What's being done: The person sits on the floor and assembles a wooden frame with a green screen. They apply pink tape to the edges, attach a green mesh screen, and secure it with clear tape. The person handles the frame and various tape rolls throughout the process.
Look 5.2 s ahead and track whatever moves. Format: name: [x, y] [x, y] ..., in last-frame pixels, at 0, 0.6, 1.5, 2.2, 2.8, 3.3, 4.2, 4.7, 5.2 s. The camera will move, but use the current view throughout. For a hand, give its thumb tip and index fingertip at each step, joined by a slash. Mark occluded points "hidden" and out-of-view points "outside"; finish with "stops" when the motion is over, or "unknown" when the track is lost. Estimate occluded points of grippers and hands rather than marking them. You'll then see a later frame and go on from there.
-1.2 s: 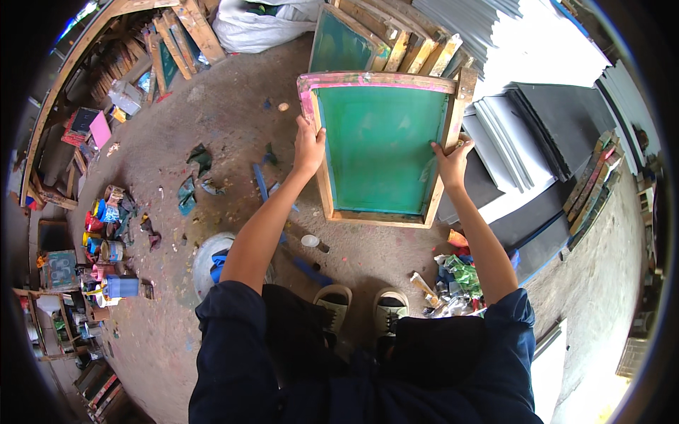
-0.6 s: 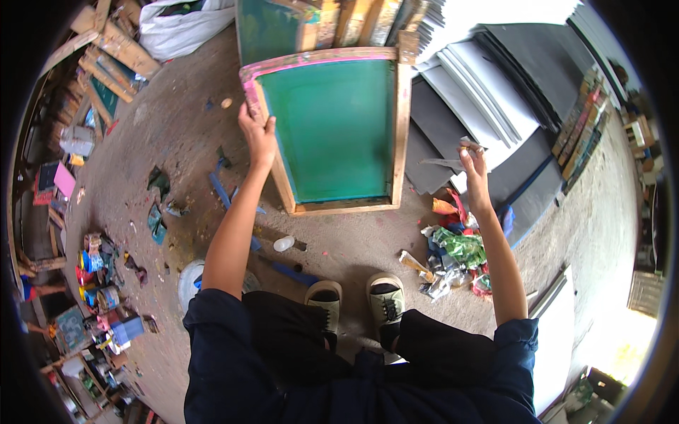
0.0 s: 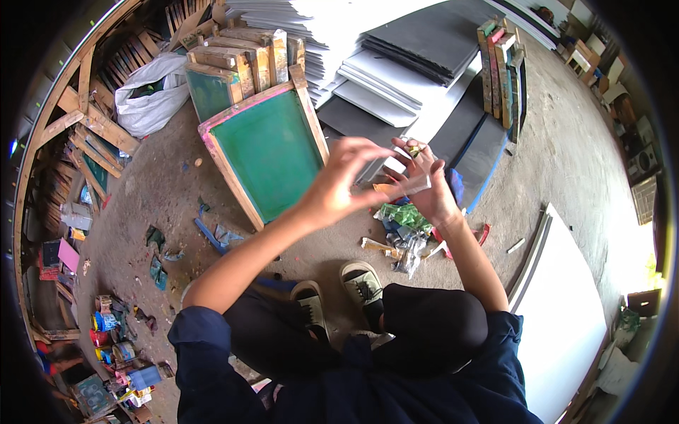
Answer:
strip of clear tape: [408, 187] [425, 225] [378, 208] [410, 216] [410, 211] hidden hidden hidden hidden
small gray cutter: [411, 151] [424, 205] [435, 310] stops
left hand: [380, 189]/[380, 148] [422, 232]/[421, 214] [365, 197]/[360, 192] [407, 216]/[403, 216] [405, 224]/[400, 213] [402, 234]/[414, 219] [400, 246]/[409, 231] [392, 264]/[406, 239] [378, 223]/[375, 216]
right hand: [442, 163]/[406, 140] [436, 210]/[420, 192] [425, 242]/[418, 239] [438, 229]/[430, 219] [455, 223]/[456, 218] [425, 219]/[431, 211] [441, 219]/[447, 215] [428, 221]/[443, 205] [425, 219]/[443, 202]

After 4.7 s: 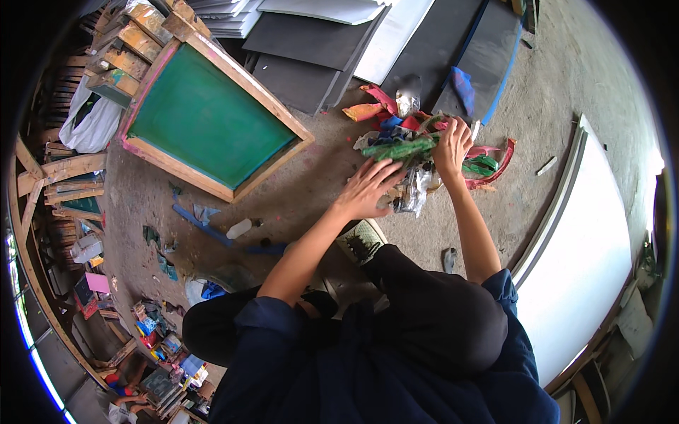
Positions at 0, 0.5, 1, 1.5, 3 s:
crumpled green tape wad: [404, 148] [403, 143] [418, 148] [413, 149] hidden
left hand: [390, 206]/[403, 172] [360, 161]/[353, 153] [399, 160]/[398, 155] [390, 168]/[384, 161] [227, 282]/[222, 276]
right hand: [432, 140]/[448, 119] [426, 140]/[448, 116] [456, 146]/[460, 129] [477, 145]/[476, 140] [278, 216]/[273, 210]

